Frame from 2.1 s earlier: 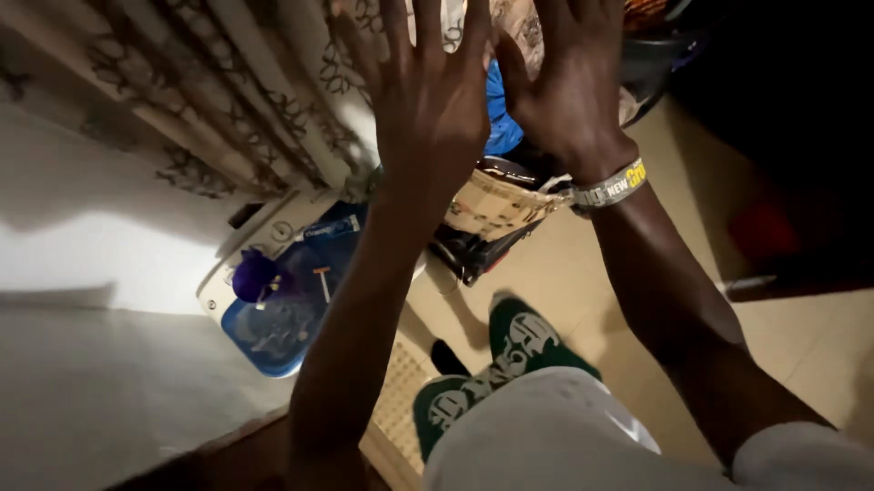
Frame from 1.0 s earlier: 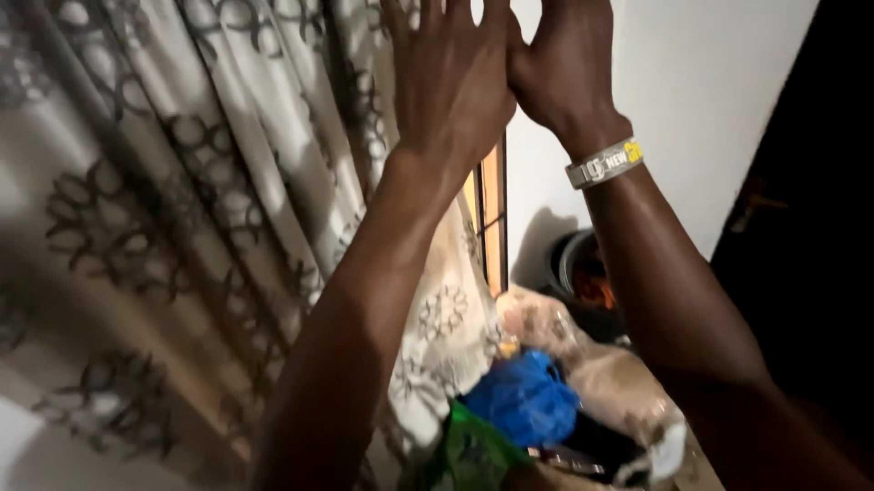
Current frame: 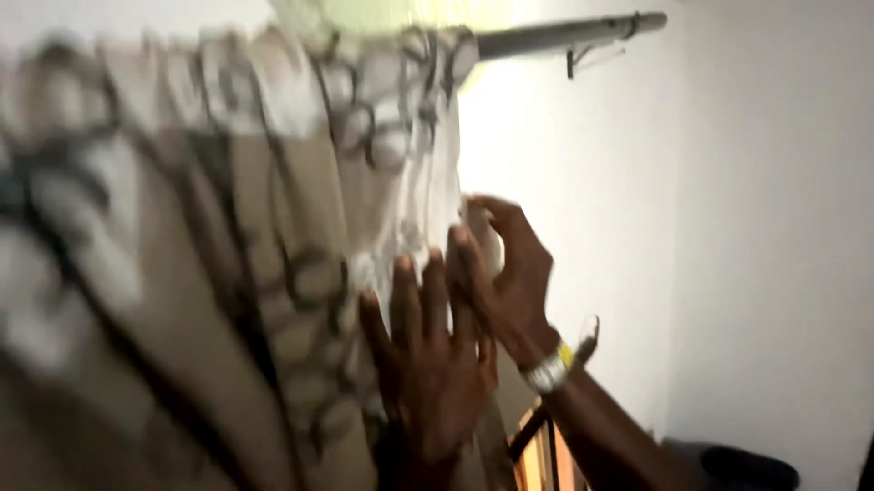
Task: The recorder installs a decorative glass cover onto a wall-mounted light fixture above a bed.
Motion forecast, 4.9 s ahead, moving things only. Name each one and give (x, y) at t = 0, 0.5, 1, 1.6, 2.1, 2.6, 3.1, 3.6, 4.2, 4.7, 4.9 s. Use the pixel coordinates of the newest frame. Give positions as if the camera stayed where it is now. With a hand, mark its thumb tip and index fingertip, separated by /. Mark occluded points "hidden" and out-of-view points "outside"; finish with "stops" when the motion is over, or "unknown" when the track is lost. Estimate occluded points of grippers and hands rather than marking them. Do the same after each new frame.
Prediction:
frosted patterned glass lamp cover: (376, 16) (376, 16) (376, 16) (376, 16) outside outside outside outside (605, 164) (589, 171) (584, 171)
left hand: (489, 334)/(454, 277) (477, 268)/(466, 228) outside outside outside outside outside outside (586, 69)/(573, 36) (542, 83)/(533, 83) (542, 75)/(528, 54)
right hand: (459, 236)/(474, 207) (461, 233)/(472, 192) (541, 17)/outside outside outside outside outside outside (586, 128)/(588, 50) (517, 2)/outside (476, 45)/outside

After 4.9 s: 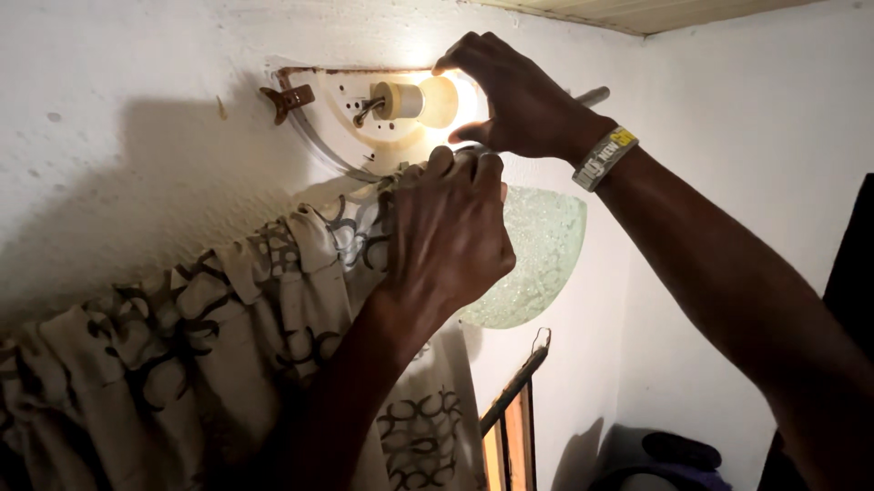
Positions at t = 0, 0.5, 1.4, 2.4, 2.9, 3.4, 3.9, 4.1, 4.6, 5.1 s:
frosted patterned glass lamp cover: (533, 252) (525, 257) (519, 263) (531, 267) (588, 330) (617, 486) outside outside outside outside
left hand: (495, 194)/(485, 178) (495, 195)/(487, 195) (494, 176)/(482, 188) (503, 195)/(485, 218) (572, 258)/(557, 272) (602, 434)/(593, 428) outside outside outside outside
right hand: (452, 145)/(439, 73) (446, 137)/(431, 74) (442, 135)/(421, 73) (491, 144)/(508, 83) (586, 284)/(595, 287) (612, 428)/(636, 457) outside outside outside outside

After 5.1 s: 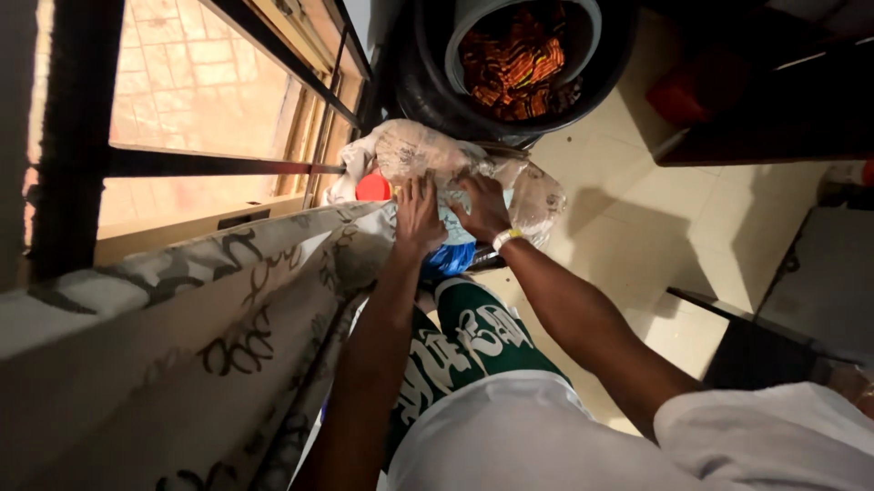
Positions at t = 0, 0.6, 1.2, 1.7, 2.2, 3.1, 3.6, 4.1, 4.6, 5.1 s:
frosted patterned glass lamp cover: (453, 220) (474, 225) stops
left hand: (440, 218)/(429, 173) (467, 107)/(460, 42) unknown
right hand: (449, 204)/(460, 185) (482, 121)/(496, 47) unknown

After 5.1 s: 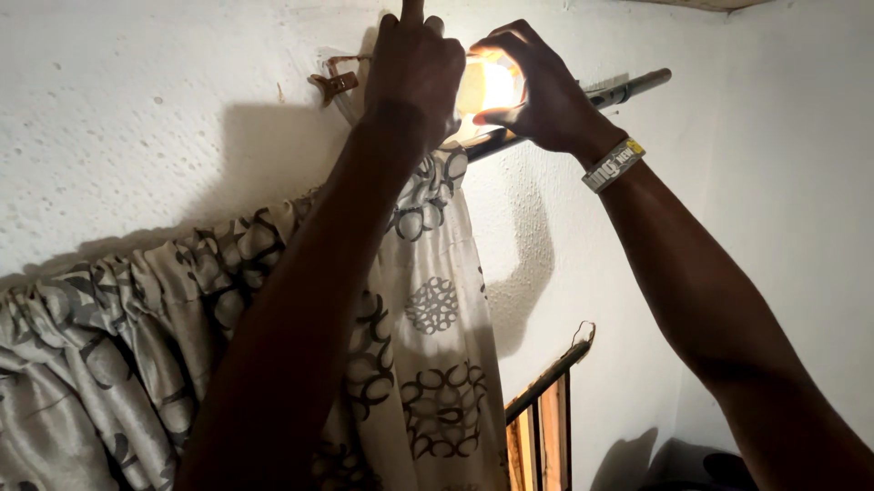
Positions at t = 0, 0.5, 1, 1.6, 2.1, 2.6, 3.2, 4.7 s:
glowing light bulb: (486, 87) (484, 91) (494, 110) stops
left hand: (443, 113)/(434, 73) (441, 113)/(435, 79) (468, 109)/(465, 58) (532, 195)/(546, 157) (604, 354)/(616, 315) outside/(643, 463) outside outside
right hand: (475, 123)/(475, 51) (478, 129)/(482, 53) (496, 124)/(497, 51) (552, 195)/(563, 140) (623, 363)/(633, 311) outside/(660, 460) outside outside

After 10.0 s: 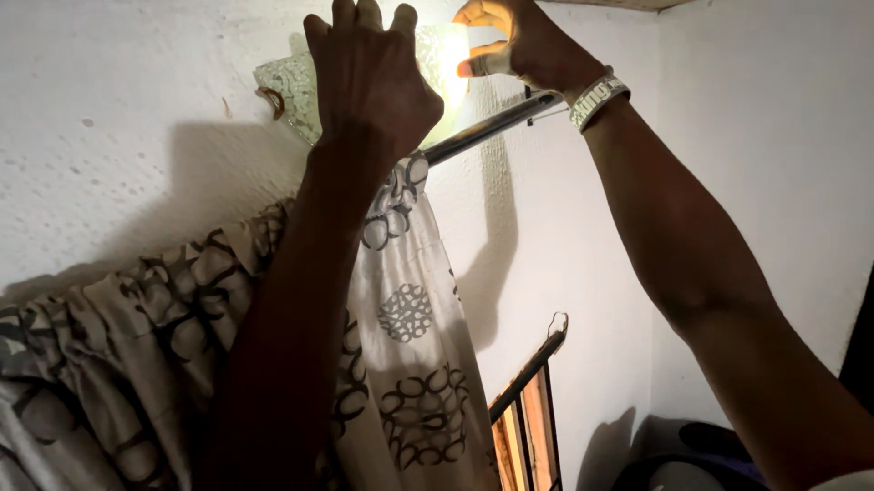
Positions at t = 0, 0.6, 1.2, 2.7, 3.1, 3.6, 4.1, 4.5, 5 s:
frosted patterned glass lamp cover: (369, 93) (366, 105) (346, 90) stops
left hand: (402, 81)/(397, 35) (396, 88)/(395, 45) (409, 96)/(381, 27) (386, 149)/(343, 43) (405, 168)/(396, 151) (411, 165)/(403, 152) (442, 60)/(437, 126) (483, 84)/(483, 141) (513, 150)/(506, 188)
right hand: (459, 78)/(458, 27) (454, 94)/(453, 46) (449, 108)/(451, 38) (452, 139)/(471, 40) (441, 147)/(466, 76) (457, 112)/(476, 103) (527, 44)/(509, 115) (543, 63)/(540, 124) (519, 135)/(550, 182)

